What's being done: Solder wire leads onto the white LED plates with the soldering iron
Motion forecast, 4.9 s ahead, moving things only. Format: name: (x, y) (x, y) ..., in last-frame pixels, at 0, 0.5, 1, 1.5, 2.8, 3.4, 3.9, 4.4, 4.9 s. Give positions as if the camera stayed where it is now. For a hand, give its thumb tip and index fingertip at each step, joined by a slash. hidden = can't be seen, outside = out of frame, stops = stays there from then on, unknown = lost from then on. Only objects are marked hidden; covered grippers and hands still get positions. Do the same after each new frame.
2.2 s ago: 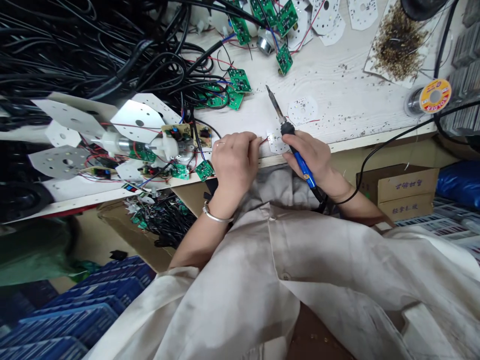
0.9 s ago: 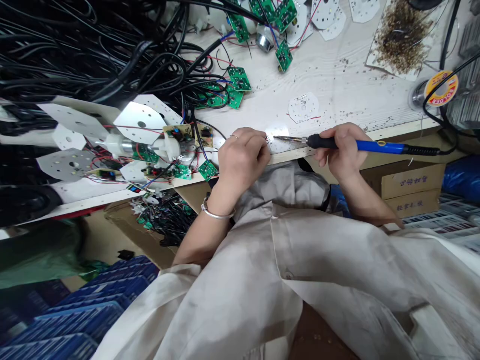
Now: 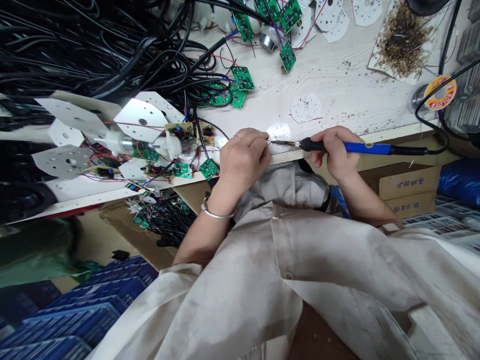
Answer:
blue soldering iron: (334, 146) (333, 147) (336, 149) (348, 142) (314, 108) (293, 127) (396, 104) (400, 104) (386, 124)
white LED plate: (306, 109) (306, 109) (306, 109) (306, 109) (300, 115) (280, 134) stops
green circuit board with wire leads: (242, 78) (242, 78) (242, 78) (242, 78) (249, 101) hidden hidden hidden hidden
left hand: (263, 147)/(267, 150) (262, 146)/(267, 150) (263, 147)/(268, 150) (263, 151)/(263, 146) (267, 108)/(250, 92) (250, 153)/(251, 133) (261, 153)/(261, 152) (262, 139)/(259, 144) (264, 134)/(267, 138)
right hand: (329, 131)/(314, 142) (328, 134)/(311, 142) (333, 136)/(315, 142) (354, 129)/(328, 132) (295, 117)/(304, 88) (288, 141)/(279, 119) (399, 78)/(394, 57) (406, 77)/(397, 66) (388, 102)/(373, 102)

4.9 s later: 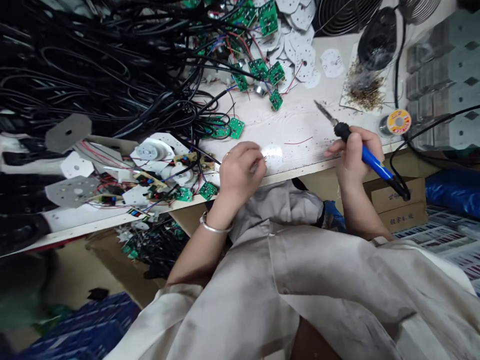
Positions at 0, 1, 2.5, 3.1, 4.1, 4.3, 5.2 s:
blue soldering iron: (359, 148) (316, 166) (293, 165) (286, 165) stops
left hand: (258, 159)/(261, 162) (256, 159)/(260, 164) (258, 161)/(260, 165) (259, 157)/(258, 158) (260, 168)/(260, 165) (263, 171)/(261, 169) (262, 159)/(260, 160)
right hand: (355, 132)/(346, 131) (308, 153)/(300, 162) (284, 175)/(281, 161) (277, 173)/(272, 162) stops

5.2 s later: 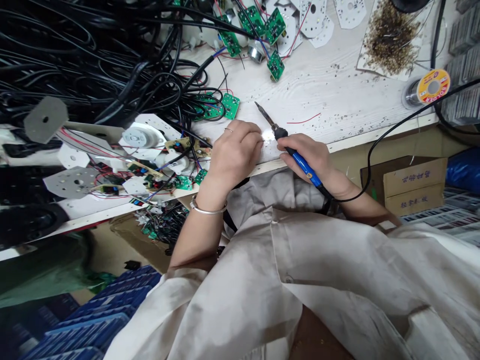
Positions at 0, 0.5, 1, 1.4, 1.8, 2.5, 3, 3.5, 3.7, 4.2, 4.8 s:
blue soldering iron: (291, 149) (324, 150) (321, 157) (322, 153) (331, 152) (296, 159) (298, 162) (291, 166) (294, 163) (294, 159) (301, 153)
white LED plate: (270, 143) (275, 140) (275, 140) (275, 140) (275, 140) (276, 146) (280, 145) (273, 144) (277, 144) stops
small motor with white cap: hidden hidden hidden hidden hidden hidden hidden outside (128, 140) (255, 114) (255, 114)
left hand: (263, 141)/(261, 142) (263, 140)/(265, 142) (262, 139)/(264, 143) (262, 139)/(265, 142) (263, 140)/(265, 143) (92, 137)/(112, 135) outside unknown
right hand: (281, 156)/(275, 146) (314, 147)/(308, 139) (309, 149)/(300, 149) (313, 143)/(304, 145) (326, 142)/(314, 141) (284, 160)/(279, 148) (286, 160)/(280, 154) (282, 165)/(277, 159) (283, 158)/(279, 151) (284, 157)/(280, 150) (288, 156)/(289, 141)

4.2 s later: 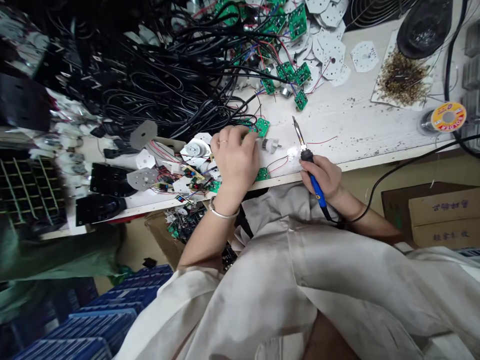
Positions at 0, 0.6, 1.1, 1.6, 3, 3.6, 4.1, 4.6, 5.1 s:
blue soldering iron: (311, 173) (318, 169) (322, 165) (318, 165) (340, 171) (344, 171) (319, 164) (316, 166) (315, 167)
left hand: (254, 143)/(258, 137) (277, 127)/(276, 133) (278, 136)/(281, 136) (287, 158)/(290, 155) (282, 162)/(284, 168) (282, 161)/(284, 167) (246, 156)/(251, 145) (262, 156)/(264, 158) (284, 160)/(281, 162)
right hand: (302, 172)/(300, 165) (306, 171)/(308, 157) (310, 166)/(313, 153) (307, 166)/(307, 154) (334, 160)/(321, 164) (341, 160)/(328, 163) (309, 172)/(309, 156) (306, 170)/(303, 158) (306, 170)/(303, 157)

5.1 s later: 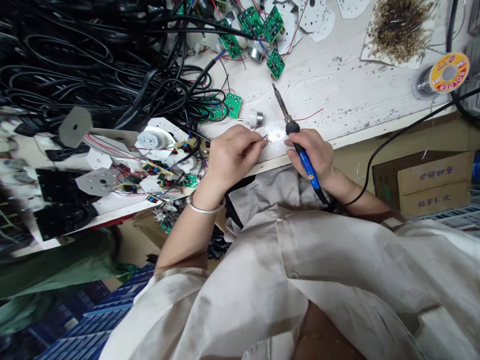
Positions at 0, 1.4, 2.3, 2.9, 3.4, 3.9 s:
blue soldering iron: (299, 148) (326, 154) (325, 150) (332, 148) (376, 89) (329, 49)
white LED plate: (277, 138) (276, 131) (276, 131) (276, 131) (276, 131) (28, 126)
left hand: (263, 143)/(261, 145) (265, 136)/(264, 138) (261, 137)/(265, 141) (262, 138)/(266, 140) (260, 142)/(263, 135) (56, 154)/(26, 146)
right hand: (289, 152)/(285, 138) (319, 142)/(308, 144) (315, 139)/(305, 140) (330, 134)/(314, 136) (358, 91)/(356, 67) (316, 57)/(312, 40)

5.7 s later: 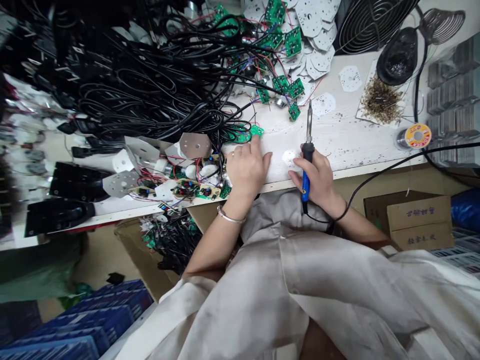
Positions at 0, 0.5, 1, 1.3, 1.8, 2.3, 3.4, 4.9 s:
blue soldering iron: (307, 168) (303, 162) (302, 161) (290, 159) (392, 146) (397, 140) (319, 171) (322, 174)
white LED plate: (290, 158) (290, 158) (286, 156) (277, 158) stops
left hand: (269, 150)/(257, 135) (252, 145)/(253, 149) (252, 159)/(258, 165) (262, 170)/(264, 168) (262, 163)/(261, 164) (268, 164)/(271, 164) (261, 166)/(265, 167) (262, 166)/(266, 166)
right hand: (290, 172)/(291, 159) (292, 167)/(288, 155) (292, 166)/(288, 153) (284, 165)/(272, 152) (395, 124)/(386, 119) (401, 118)/(389, 116) (311, 157)/(302, 165) (315, 162)/(305, 165)

